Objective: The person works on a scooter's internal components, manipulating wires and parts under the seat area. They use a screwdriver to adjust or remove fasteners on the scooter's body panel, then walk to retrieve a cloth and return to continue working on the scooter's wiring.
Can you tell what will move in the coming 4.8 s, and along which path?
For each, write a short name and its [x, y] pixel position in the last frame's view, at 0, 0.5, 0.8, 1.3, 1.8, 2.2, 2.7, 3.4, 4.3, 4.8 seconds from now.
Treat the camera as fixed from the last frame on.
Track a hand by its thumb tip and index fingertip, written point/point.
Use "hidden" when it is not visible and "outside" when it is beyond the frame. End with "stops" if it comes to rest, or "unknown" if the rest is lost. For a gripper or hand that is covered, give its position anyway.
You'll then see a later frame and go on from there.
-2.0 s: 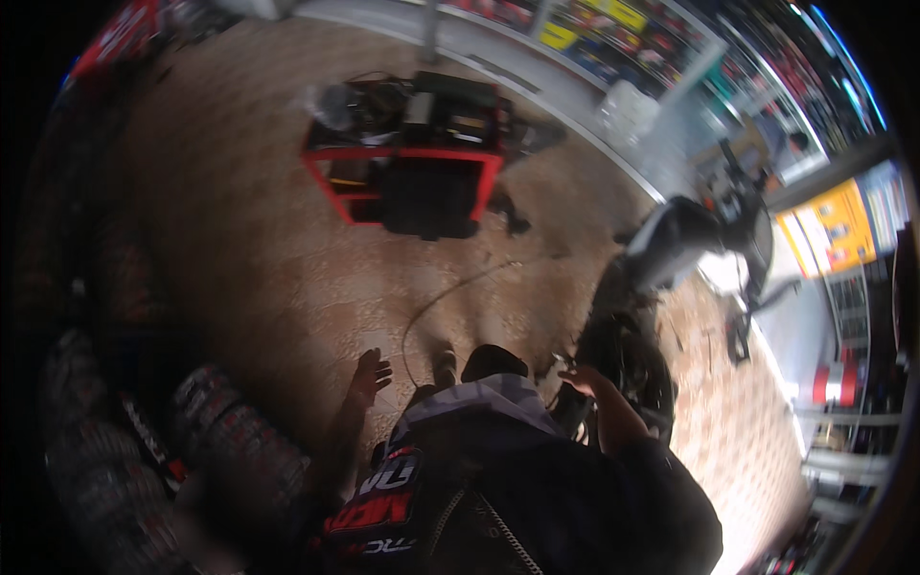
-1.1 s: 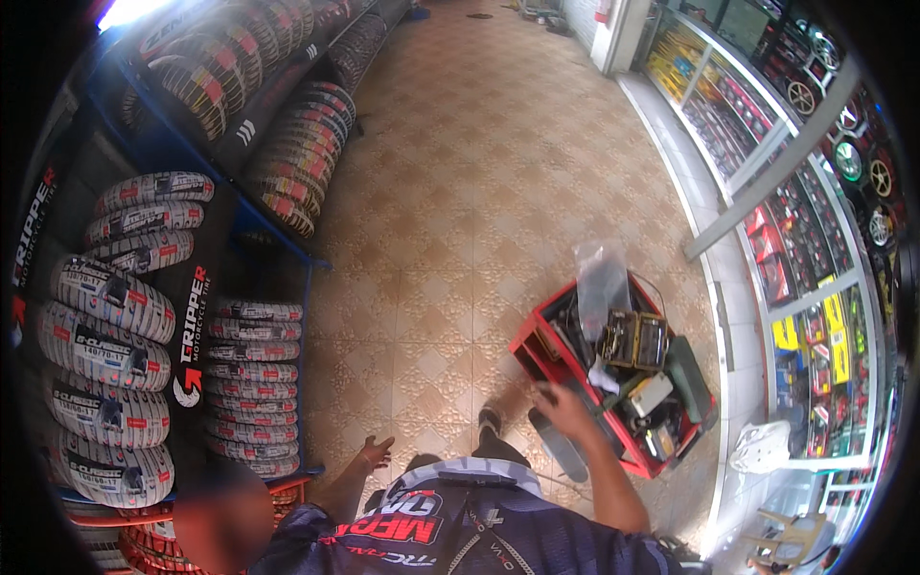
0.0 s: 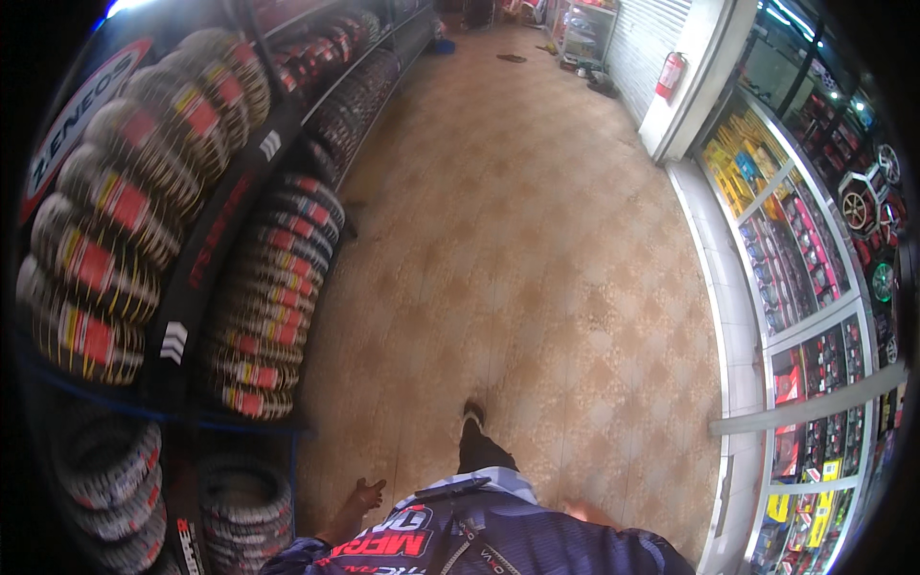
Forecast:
black vape pen: hidden hidden hidden hidden [492, 38] [494, 30] outside outside outside outside
left hand: [388, 480]/[366, 478] [411, 302]/[390, 302] [418, 236]/[399, 240] [436, 158]/[418, 166] [459, 108]/[444, 112] [460, 92]/[444, 97] [478, 63]/[464, 67] [484, 52]/[473, 55] [496, 33]/[487, 35] [497, 32]/[488, 35]
right hand: [565, 499]/[567, 508] [578, 193]/[575, 203] [567, 283]/[576, 297] [550, 118]/[556, 127] [497, 34]/[495, 41] [500, 28]/[499, 33] outside outside outside outside

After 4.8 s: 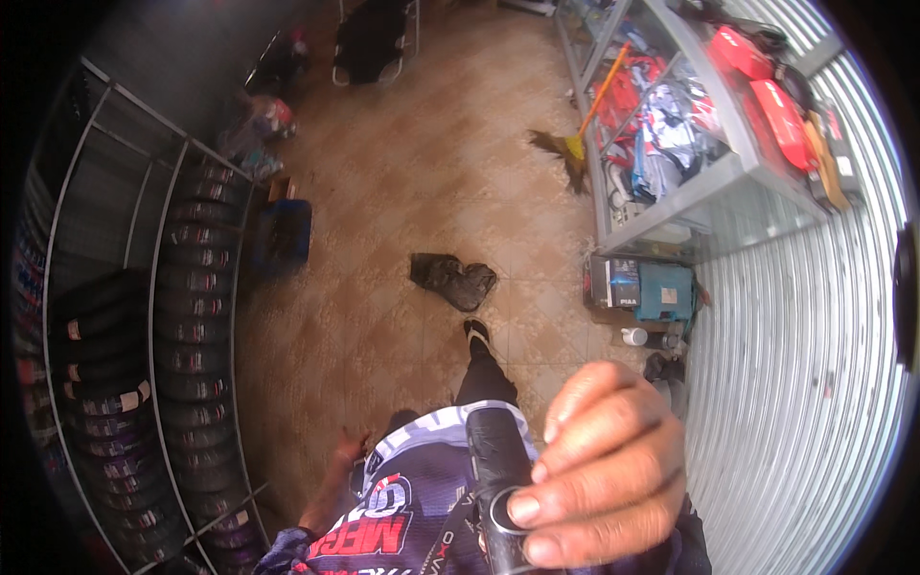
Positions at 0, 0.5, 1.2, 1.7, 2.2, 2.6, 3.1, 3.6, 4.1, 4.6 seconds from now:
dirty grey cloth: [454, 280] [454, 280] [452, 277] [446, 255] [349, 245] [293, 307] [242, 406] [279, 525] outside outside
black vape pen: [502, 486] [479, 275] hidden hidden hidden hidden hidden hidden hidden hidden
left hand: [368, 431]/[346, 428] [395, 420]/[364, 415] [410, 420]/[382, 419] [412, 408]/[382, 407] [354, 301]/[345, 283] [292, 325]/[311, 299] [227, 431]/[228, 406] [261, 554]/[263, 529] outside outside
right hand: [547, 546]/[537, 536] [488, 270]/[477, 255] [481, 294]/[491, 294] [470, 250]/[466, 255] [360, 258]/[338, 210] [284, 336]/[272, 313] [174, 390]/[192, 419] [253, 553]/[267, 541] outside outside

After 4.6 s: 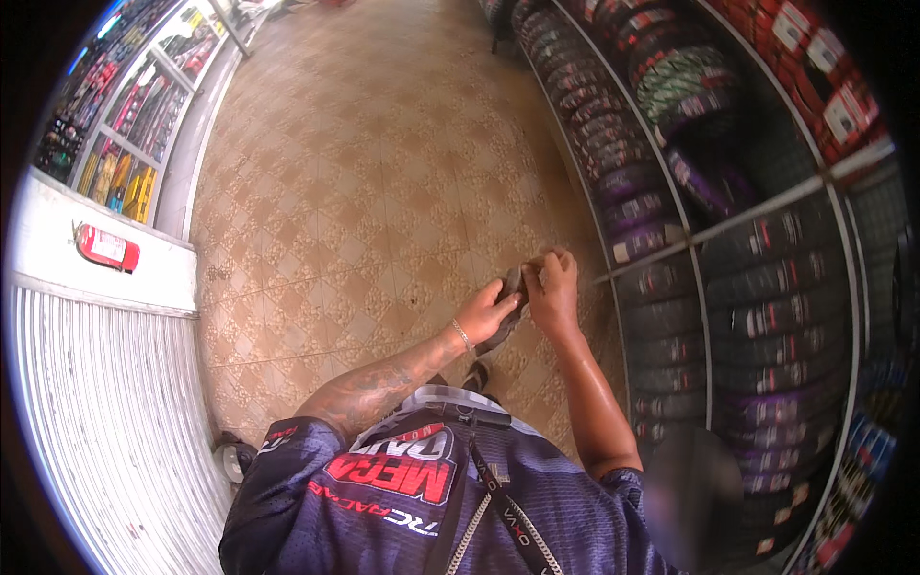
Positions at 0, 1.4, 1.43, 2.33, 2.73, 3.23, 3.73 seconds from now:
left hand: [518, 298]/[517, 300] [407, 86]/[397, 92] [405, 81]/[395, 87] [382, 26]/[369, 34] [385, 7]/[373, 12] outside outside
right hand: [531, 263]/[542, 260] outside outside outside outside outside outside

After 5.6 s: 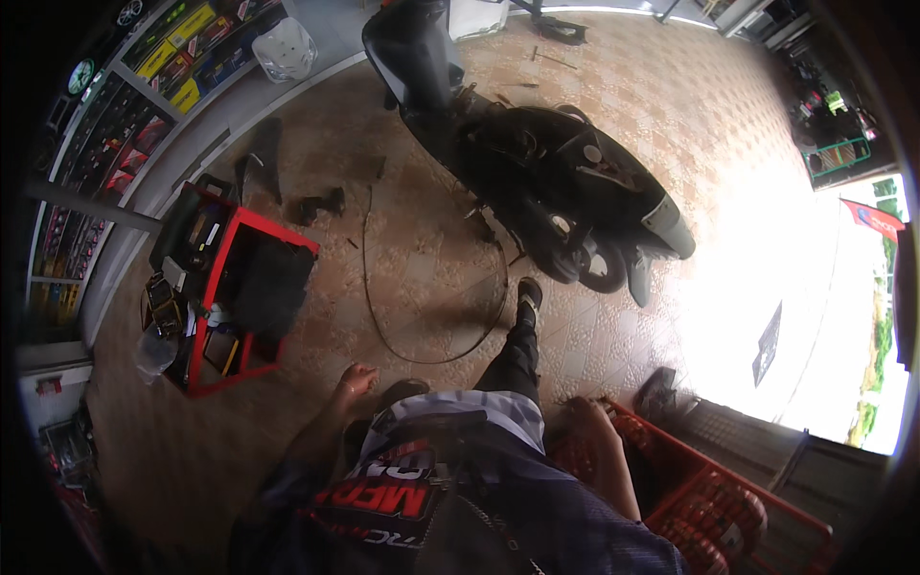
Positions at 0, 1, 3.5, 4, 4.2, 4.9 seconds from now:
left hand: [378, 372]/[373, 378] [526, 145]/[512, 155] [547, 155]/[545, 152] [536, 142]/[533, 140] stops
right hand: [559, 419]/[566, 408] outside unknown

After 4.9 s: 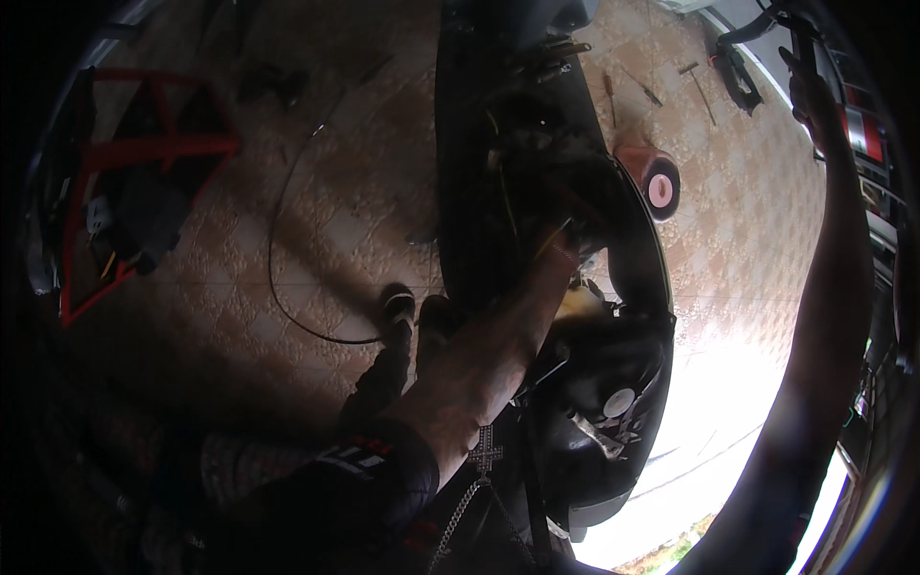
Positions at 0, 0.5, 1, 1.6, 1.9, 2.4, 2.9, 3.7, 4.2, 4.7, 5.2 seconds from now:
left hand: [581, 224]/[579, 210] [573, 233]/[570, 218] [574, 235]/[570, 218] [572, 228]/[564, 210] [575, 246]/[568, 223] [577, 237]/[569, 213] [579, 234]/[573, 219] [581, 233]/[572, 214] [573, 253]/[580, 223] [576, 245]/[585, 225] [568, 235]/[574, 216]
right hand: [791, 57]/[779, 57] [773, 39]/[777, 59] [776, 47]/[779, 67] [779, 41]/[777, 50] [779, 49]/[780, 62] [777, 50]/[782, 69] [766, 46]/[780, 56] [628, 308]/[644, 301] [582, 428]/[648, 397] [589, 439]/[636, 417] [797, 158]/[832, 139]

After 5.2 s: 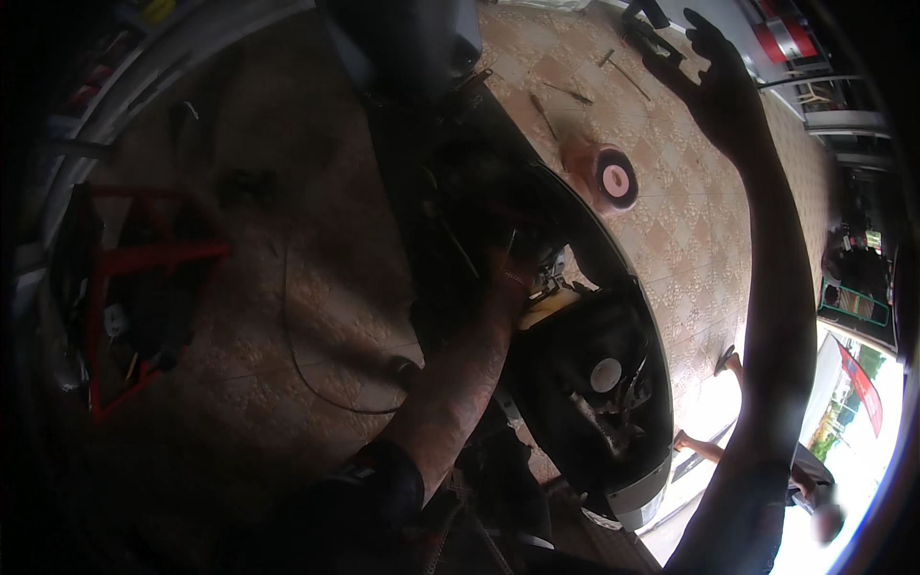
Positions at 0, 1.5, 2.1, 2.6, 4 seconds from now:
right hand: [661, 72]/[689, 34] outside outside outside outside/[641, 2]

